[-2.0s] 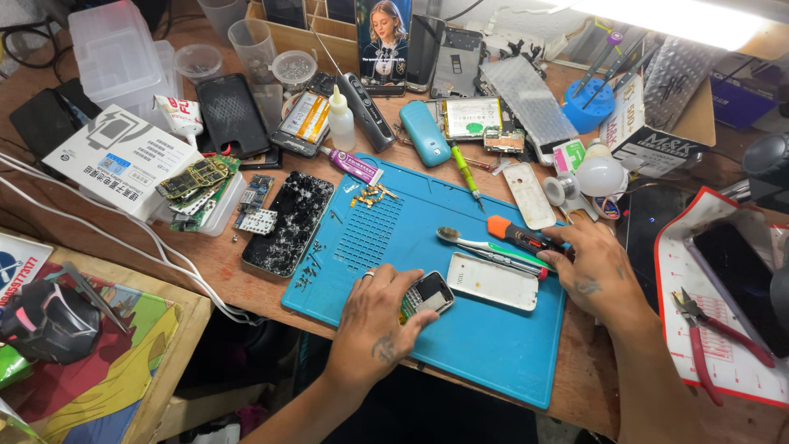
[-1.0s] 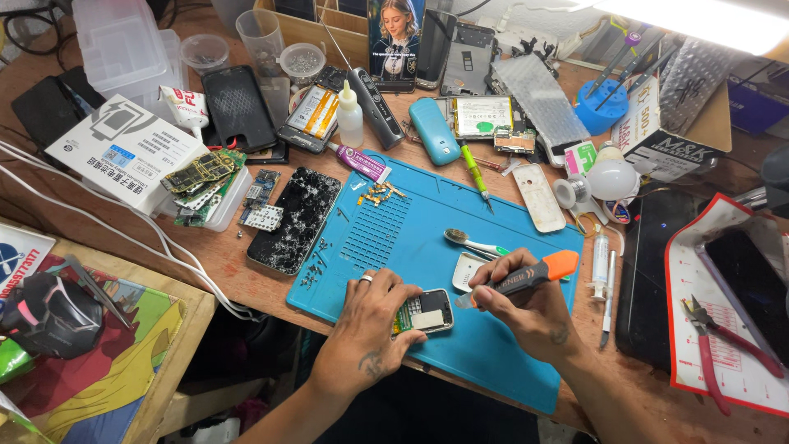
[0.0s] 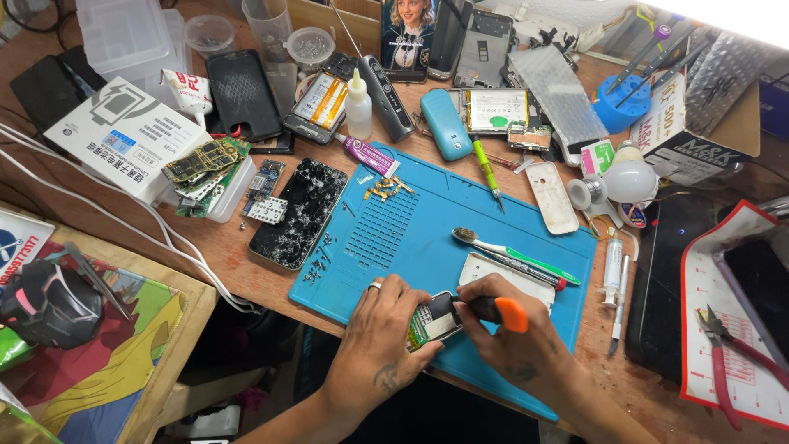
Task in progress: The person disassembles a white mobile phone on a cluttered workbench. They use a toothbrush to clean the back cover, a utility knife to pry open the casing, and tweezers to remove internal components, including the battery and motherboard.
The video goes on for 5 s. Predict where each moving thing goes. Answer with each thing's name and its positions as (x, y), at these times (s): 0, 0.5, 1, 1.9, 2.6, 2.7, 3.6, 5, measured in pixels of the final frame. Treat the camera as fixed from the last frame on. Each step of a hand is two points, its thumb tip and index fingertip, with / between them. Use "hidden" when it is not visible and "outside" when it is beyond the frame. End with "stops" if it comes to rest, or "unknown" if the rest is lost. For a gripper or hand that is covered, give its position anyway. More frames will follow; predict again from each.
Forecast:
orange and black pry tool: (491, 310) (521, 273) (520, 269) (542, 278) (522, 307) (521, 308) (509, 283) (480, 363)
white phone housing frame: (428, 322) (425, 319) (432, 311) (410, 279) (412, 275) (412, 275) (414, 283) (408, 271)
green phone motherboard: (423, 327) (416, 323) (423, 317) (408, 285) (416, 278) (416, 278) (419, 287) (415, 268)
small black phone speaker module: (440, 305) (442, 299) (448, 291) (409, 253) (389, 247) (390, 247) (385, 256) (376, 282)
left hand: (438, 352)/(425, 302) (435, 343)/(424, 296) (445, 335)/(427, 288) (435, 299)/(398, 254) (415, 289)/(393, 262) (415, 288)/(396, 263) (395, 284)/(396, 278) (417, 282)/(413, 270)
right hand: (459, 311)/(464, 294) (497, 285)/(498, 270) (510, 271)/(505, 260) (510, 289)/(518, 263) (479, 320)/(489, 289) (479, 320)/(489, 291) (501, 294)/(490, 273) (455, 352)/(440, 315)

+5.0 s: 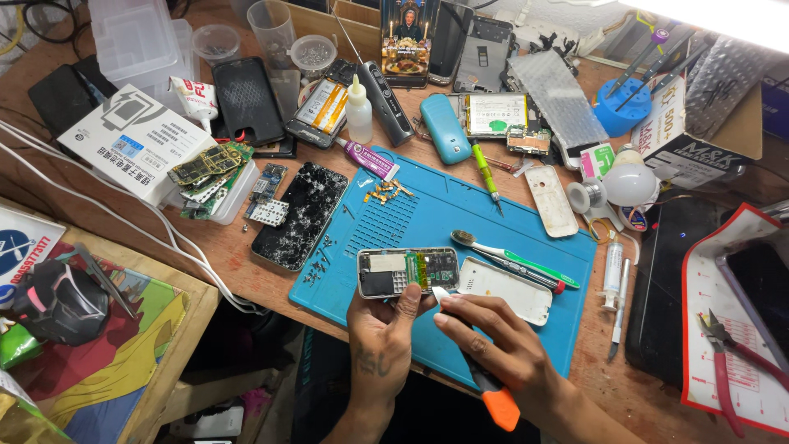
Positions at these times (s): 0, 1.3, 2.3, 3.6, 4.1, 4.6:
orange and black pry tool: (478, 365) (534, 368) (537, 289) (524, 286) (526, 285) (515, 280)
white phone housing frame: (408, 273) (392, 272) (405, 290) (408, 310) (409, 311) (414, 316)
green phone motherboard: (414, 270) (398, 269) (412, 289) (415, 308) (417, 307) (424, 314)
small black phone speaker module: (376, 284) (354, 281) (363, 297) (368, 324) (372, 325) (384, 333)
left hand: (416, 284)/(413, 272) (408, 289)/(406, 275) (416, 308)/(417, 291) (429, 329)/(418, 280) (437, 331)/(422, 285) (446, 336)/(428, 288)
right hand: (453, 354)/(438, 316) (478, 330)/(478, 309) (515, 293)/(501, 274) (502, 292)/(485, 274) (504, 291)/(488, 275) (498, 282)/(483, 274)

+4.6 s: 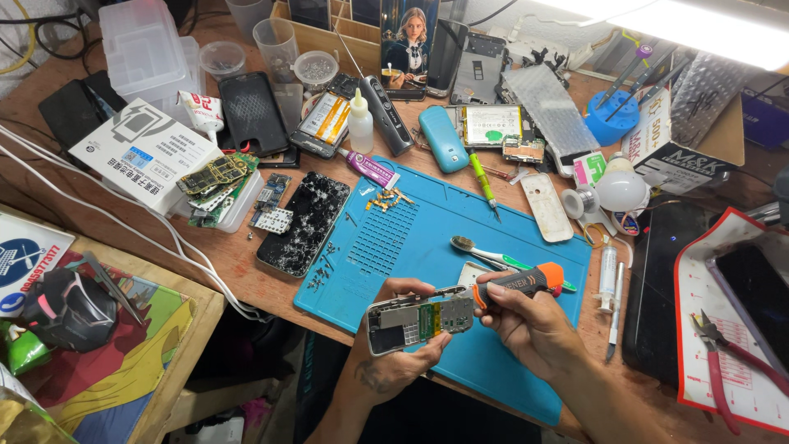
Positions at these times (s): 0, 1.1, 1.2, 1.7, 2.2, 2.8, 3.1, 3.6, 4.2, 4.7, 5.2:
orange and black pry tool: (514, 285) (586, 257) (591, 253) (562, 242) (570, 248) stops
white phone housing frame: (417, 321) (416, 315) (417, 313) (425, 302) (429, 304) (431, 311) (430, 310) (435, 278) stops
green phone motherboard: (427, 318) (422, 312) (423, 311) (433, 299) (436, 302) (439, 311) (438, 311) (441, 283) stops
small black phone speaker module: (387, 338) (386, 329) (387, 327) (397, 313) (398, 315) (400, 314) (400, 312) (414, 262) stops
left hand: (448, 340)/(429, 293) (441, 333)/(427, 293) (444, 330)/(429, 290) (454, 322)/(441, 279) (455, 330)/(443, 285) (457, 337)/(449, 291) (454, 338)/(448, 293) (449, 316)/(442, 280) (444, 313)/(444, 284) (442, 315)/(432, 265) (440, 316)/(441, 274)
right hand: (497, 287)/(482, 280) (556, 259)/(562, 256) (566, 257)/(574, 257) (558, 256)/(577, 246) (468, 335)/(468, 285) (471, 340)/(471, 307) (464, 350)/(460, 308) (457, 335)/(461, 291) (457, 332)/(457, 290) (458, 334)/(453, 293) (458, 334)/(443, 298)

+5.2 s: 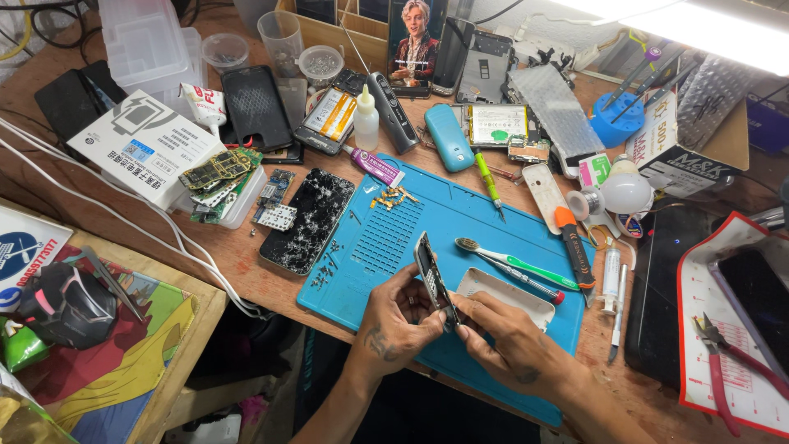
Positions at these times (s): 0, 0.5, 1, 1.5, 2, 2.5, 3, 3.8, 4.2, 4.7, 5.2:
white phone housing frame: (435, 281) (434, 281) (434, 282) (432, 281) (428, 285) (431, 288) (428, 290) (423, 288) (409, 270) stops
green phone motherboard: (441, 286) (441, 286) (444, 290) (455, 291) (459, 291) (466, 290) (472, 289) (506, 266) (490, 282) (485, 319) (478, 316)
small black phone speaker module: (423, 260) (422, 259) (423, 259) (421, 262) (414, 263) (419, 265) (453, 254) (469, 239) (458, 251) (449, 300) (419, 303)
left hand: (444, 315)/(444, 273) (442, 314)/(436, 256) (446, 317)/(438, 251) (435, 317)/(450, 282) (434, 315)/(438, 256) (441, 313)/(442, 265) (430, 309)/(443, 297) (431, 304)/(429, 271) (403, 278)/(379, 231) (450, 326)/(458, 272) (418, 317)/(433, 300)
right hand: (461, 333)/(447, 297) (464, 331)/(445, 302) (468, 333)/(444, 302) (477, 324)/(477, 336) (485, 323)/(466, 302) (495, 327)/(483, 303) (498, 309)/(486, 328) (544, 279)/(526, 301) (531, 297)/(516, 316) (532, 318)/(522, 345) (526, 301)/(518, 324)

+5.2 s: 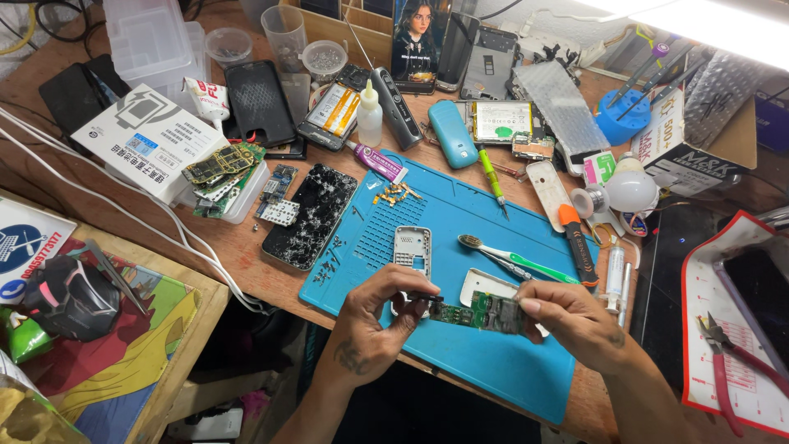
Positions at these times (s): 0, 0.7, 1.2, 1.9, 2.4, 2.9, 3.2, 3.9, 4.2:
green phone motherboard: (481, 313) (497, 291) (575, 265) (507, 291) (476, 306) (476, 306) (475, 303) (470, 291) (473, 293)
small black phone speaker module: (422, 300) (447, 308) (428, 306) (417, 297) (424, 288) outside hidden hidden hidden
left hand: (420, 314)/(436, 296) (446, 322)/(448, 305) (427, 314)/(416, 308) (423, 296)/(429, 270) (430, 300)/(419, 258) (476, 403)/(474, 375) (438, 334)/(442, 315) (424, 327)/(434, 324) (438, 334)/(445, 328)
right hand: (529, 299)/(521, 322) (536, 276)/(522, 279) (612, 237)/(593, 242) (541, 263)/(526, 265) (512, 287)/(515, 271) outside/(552, 432) outside (631, 424)/(645, 424) outside/(554, 436)

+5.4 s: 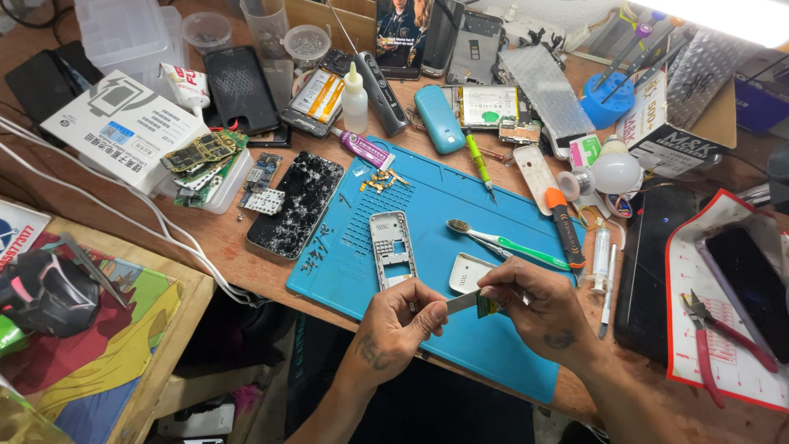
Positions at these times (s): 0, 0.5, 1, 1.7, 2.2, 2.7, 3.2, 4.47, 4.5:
left hand: (445, 306)/(444, 312) (444, 314)/(441, 317) (442, 321)/(436, 326) (437, 315)/(439, 296) (437, 292)/(434, 294) (445, 295)/(438, 288) (445, 296)/(444, 289) (451, 299)/(452, 304) (451, 299)/(451, 305)
right hand: (487, 293)/(481, 285) (488, 300)/(483, 290) (489, 303)/(481, 292) (502, 294)/(496, 284) (487, 305)/(482, 279) (487, 307)/(481, 286) (475, 328)/(479, 310) (467, 323)/(478, 302) (467, 324)/(478, 303)

